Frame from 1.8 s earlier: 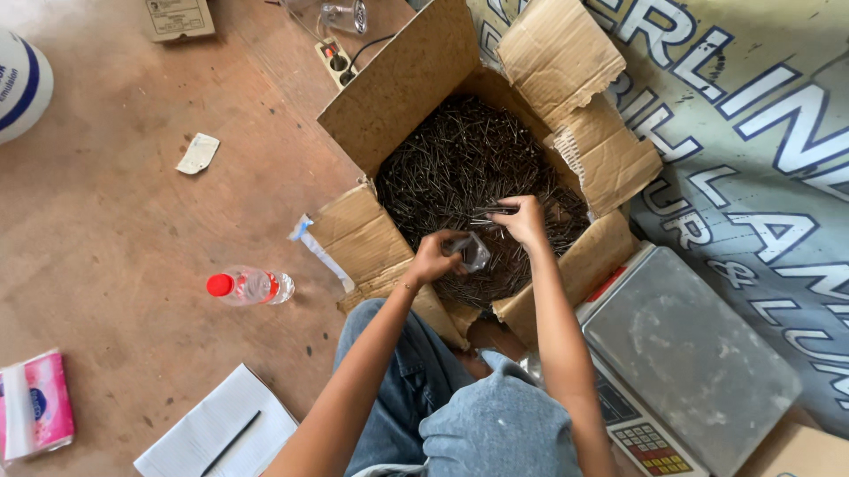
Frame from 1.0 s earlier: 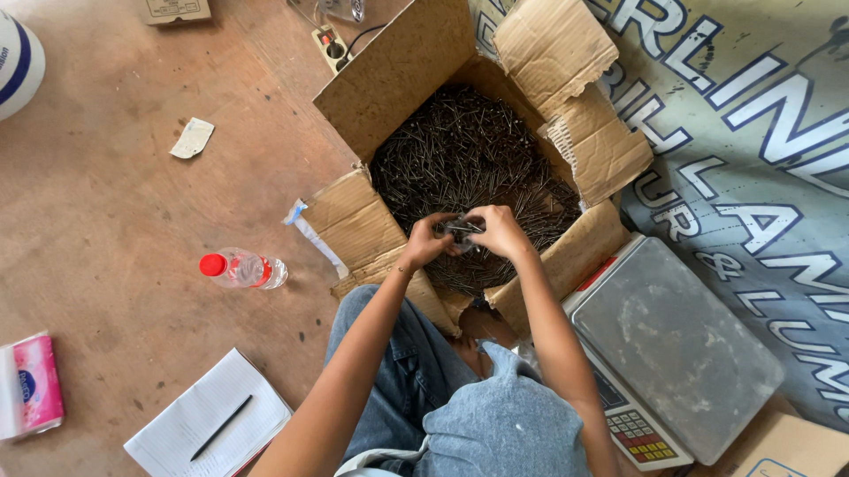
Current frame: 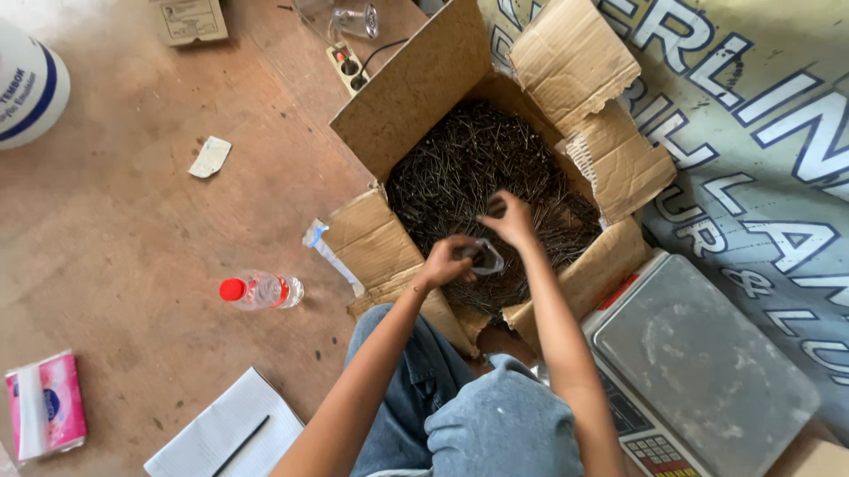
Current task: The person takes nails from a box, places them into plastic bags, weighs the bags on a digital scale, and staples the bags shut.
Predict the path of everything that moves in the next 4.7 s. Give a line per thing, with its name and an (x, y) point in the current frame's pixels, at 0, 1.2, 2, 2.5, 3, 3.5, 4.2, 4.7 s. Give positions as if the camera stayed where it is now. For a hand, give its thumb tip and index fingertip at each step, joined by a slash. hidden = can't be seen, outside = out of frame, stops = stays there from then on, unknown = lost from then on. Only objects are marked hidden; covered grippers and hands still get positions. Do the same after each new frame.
small clear plastic bag: (483, 258) (467, 271) (475, 271) (482, 254) (477, 251) (478, 252) (476, 250) (458, 252)
bunch of metal nails: hidden hidden (456, 217) (496, 213) (478, 232) (485, 237) hidden hidden
left hand: (470, 261)/(481, 245) (472, 276)/(473, 272) (473, 277)/(478, 268) (472, 257)/(483, 239) (471, 252)/(470, 231) (469, 251)/(472, 230) (467, 250)/(477, 234) (448, 248)/(462, 231)
right hand: (478, 218)/(488, 202) (428, 225)/(440, 188) (442, 223)/(447, 213) (494, 212)/(499, 201) (483, 241)/(482, 235) (484, 245)/(481, 234) (492, 251)/(490, 250) (473, 247)/(469, 238)

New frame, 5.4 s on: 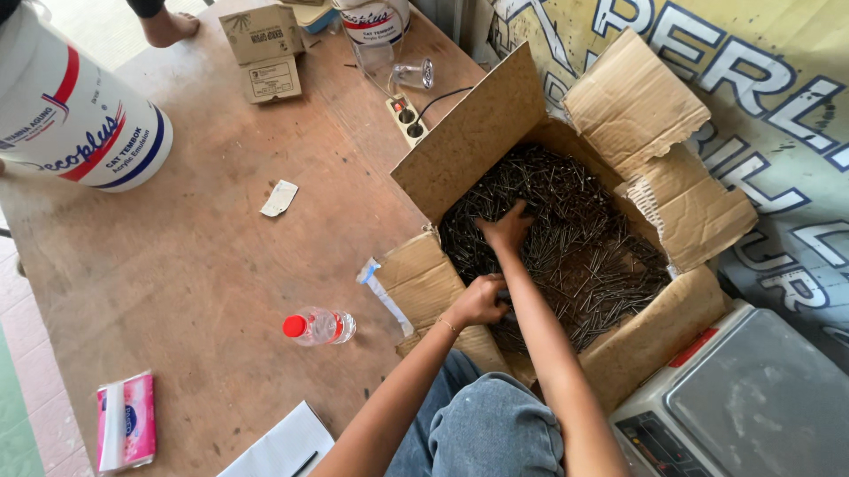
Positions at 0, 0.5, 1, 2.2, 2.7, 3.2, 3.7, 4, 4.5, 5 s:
small clear plastic bag: (505, 301) (507, 307) (519, 304) (515, 296) (514, 293) (516, 291) (523, 296) (522, 297) (523, 299) (516, 312)
bunch of metal nails: hidden (503, 218) (518, 232) (529, 283) (522, 281) hidden hidden hidden hidden hidden
left hand: (507, 305)/(511, 293) (507, 308)/(507, 301) (510, 303)/(521, 294) (506, 286)/(517, 268) (505, 283)/(516, 264) (504, 286)/(514, 269) (508, 291)/(517, 277) (508, 299)/(519, 280) (511, 309)/(514, 297) (513, 315)/(505, 307)
right hand: (475, 220)/(517, 204) (488, 222)/(513, 207) (505, 233)/(513, 222) (538, 288)/(531, 275) (529, 284)/(524, 278) (532, 299)/(536, 299) (537, 298)/(541, 303) (535, 301)/(538, 304) (499, 258)/(503, 246) (473, 272)/(471, 232)

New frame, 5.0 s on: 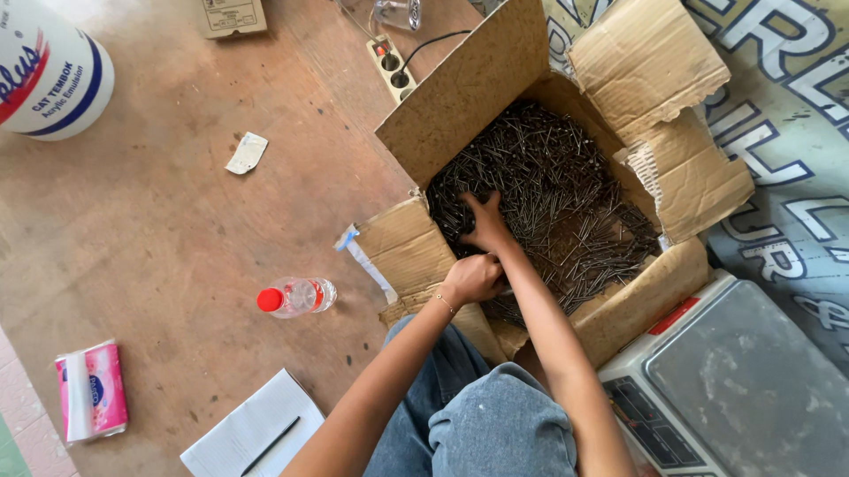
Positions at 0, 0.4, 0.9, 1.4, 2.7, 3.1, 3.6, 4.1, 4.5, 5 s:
small clear plastic bag: (503, 282) (508, 280) (514, 267) (512, 265) (510, 268) (490, 265) (497, 274) (497, 273) (498, 275) (513, 266)
bunch of metal nails: hidden (481, 222) (521, 238) (522, 256) hidden hidden hidden hidden hidden hidden
bunch of metal nails: hidden hidden hidden hidden hidden hidden hidden hidden (481, 209) (511, 214)
left hand: (500, 285)/(492, 277) (502, 283)/(501, 276) (504, 267)/(513, 256) (502, 266)/(512, 247) (502, 271)/(497, 263) (496, 272)/(490, 263) (497, 278)/(488, 273) (498, 278)/(487, 274) (496, 276)/(489, 274) (499, 270)/(505, 257)
right hand: (460, 241)/(460, 197) (474, 230)/(470, 216) (522, 245)/(520, 228) (532, 269)/(523, 258) (493, 233)/(495, 219) (453, 199)/(484, 188) (467, 204)/(476, 191) (460, 221)/(471, 185) (474, 216)/(474, 199) (514, 219)/(516, 204)

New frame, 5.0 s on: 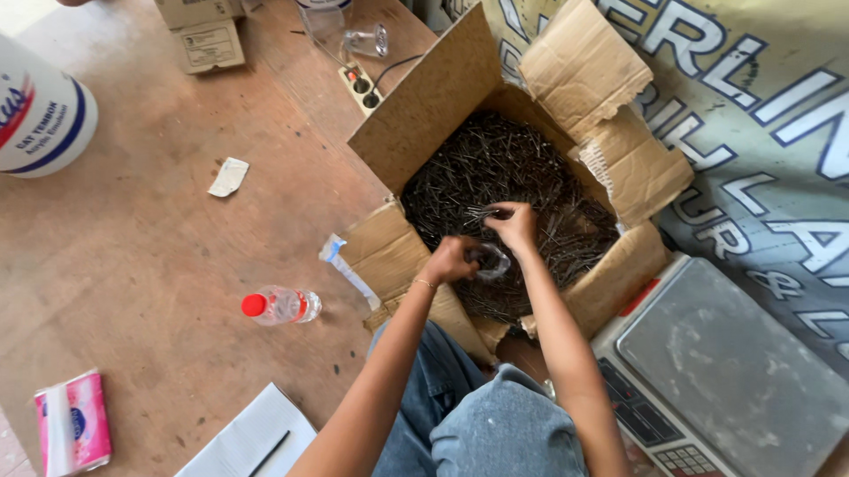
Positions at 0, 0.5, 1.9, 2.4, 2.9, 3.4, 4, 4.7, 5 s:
small clear plastic bag: (490, 262) (486, 255) (470, 273) hidden hidden hidden (474, 275) (488, 259) (486, 259)
bunch of metal nails: (483, 213) (495, 245) hidden hidden hidden hidden hidden hidden hidden
bunch of metal nails: hidden hidden hidden hidden hidden hidden (445, 232) (498, 233) (494, 252)
left hand: (477, 267)/(481, 255) (476, 259)/(483, 240) (479, 279)/(467, 269) (486, 285)/(473, 273) (481, 287)/(467, 275) (477, 287)/(467, 281) (476, 284)/(471, 277) (475, 261)/(486, 240) (474, 262)/(488, 240)
right hand: (486, 218)/(486, 204) (503, 248)/(498, 237) (442, 248)/(416, 217) (421, 245)/(433, 220) (434, 246)/(437, 225) (423, 229)/(439, 216) (442, 257)/(436, 242) (503, 242)/(499, 232) (504, 258)/(496, 252)

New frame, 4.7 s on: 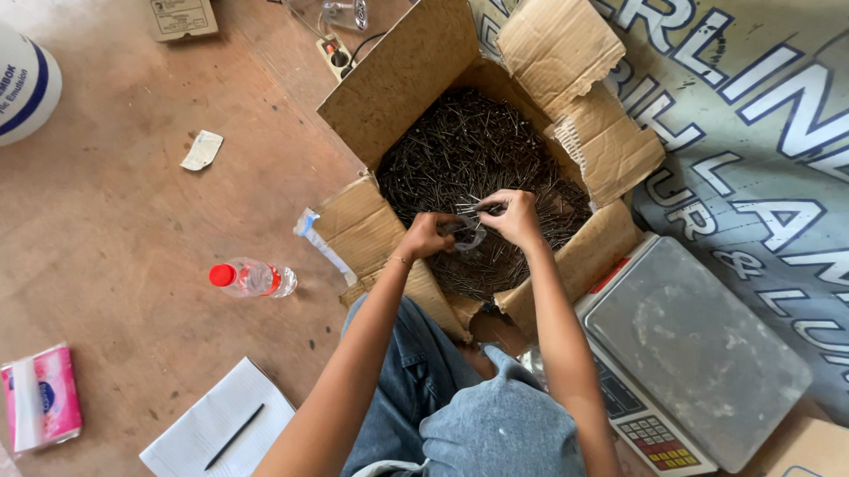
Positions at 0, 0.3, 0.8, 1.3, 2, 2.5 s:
small clear plastic bag: (466, 236) (464, 235) (463, 234) (466, 237) (461, 256) (460, 272)
bunch of metal nails: (475, 208) (471, 227) hidden hidden hidden hidden
left hand: (453, 237)/(464, 217) (451, 237)/(466, 216) (453, 238)/(467, 215) (450, 235)/(465, 215) (453, 262)/(455, 254) (455, 272)/(448, 265)
right hand: (479, 218)/(476, 208) (480, 234)/(473, 227) (474, 222)/(472, 213) (481, 238)/(486, 247) (425, 222)/(416, 203) (394, 209)/(415, 206)

